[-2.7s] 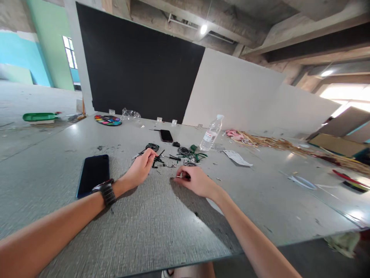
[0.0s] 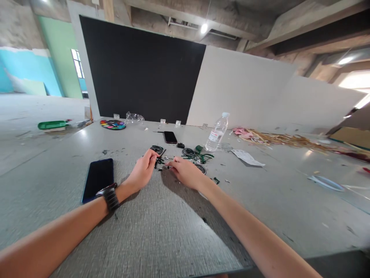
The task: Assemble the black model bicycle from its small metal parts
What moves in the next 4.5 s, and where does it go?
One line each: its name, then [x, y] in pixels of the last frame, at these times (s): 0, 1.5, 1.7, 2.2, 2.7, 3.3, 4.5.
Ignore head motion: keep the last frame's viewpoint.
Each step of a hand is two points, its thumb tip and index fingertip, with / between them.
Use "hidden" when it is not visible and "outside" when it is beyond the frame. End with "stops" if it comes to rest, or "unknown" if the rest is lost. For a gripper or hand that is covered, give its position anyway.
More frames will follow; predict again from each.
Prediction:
small silver metal pin: [166, 167] [166, 167] [166, 167] [166, 167] [165, 167] [165, 168] [165, 158]
right hand: [172, 169]/[165, 166] [170, 167]/[167, 167] [169, 166]/[166, 166] [170, 167]/[167, 167] [169, 167]/[166, 166] [170, 166]/[166, 167] [169, 159]/[165, 159]

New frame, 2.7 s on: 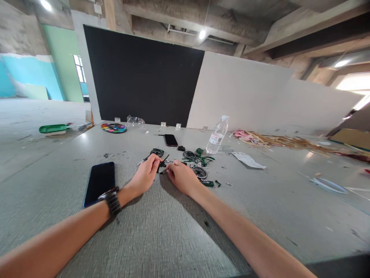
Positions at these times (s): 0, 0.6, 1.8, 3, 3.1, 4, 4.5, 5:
small silver metal pin: [165, 171] [166, 171] [165, 161] [165, 161] [166, 162] [166, 163] [166, 163] hidden
right hand: [169, 170]/[167, 170] [170, 170]/[167, 170] [170, 162]/[165, 163] [168, 163]/[164, 163] stops

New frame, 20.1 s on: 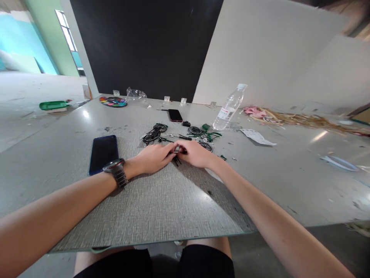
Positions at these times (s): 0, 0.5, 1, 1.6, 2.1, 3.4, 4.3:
black model bicycle frame: [176, 157] [176, 154] [173, 153] [173, 152] [174, 150] [172, 142] [173, 140]
left hand: [175, 154]/[173, 153] [175, 152]/[172, 151] [173, 150]/[172, 151] [174, 149]/[173, 151] [173, 148]/[173, 150] [172, 146]/[173, 138] [169, 141]/[174, 138]
right hand: [179, 154]/[174, 153] [178, 153]/[174, 151] [178, 149]/[178, 152] [178, 147]/[178, 151] [177, 145]/[176, 150] [181, 139]/[178, 139] [194, 132]/[191, 133]

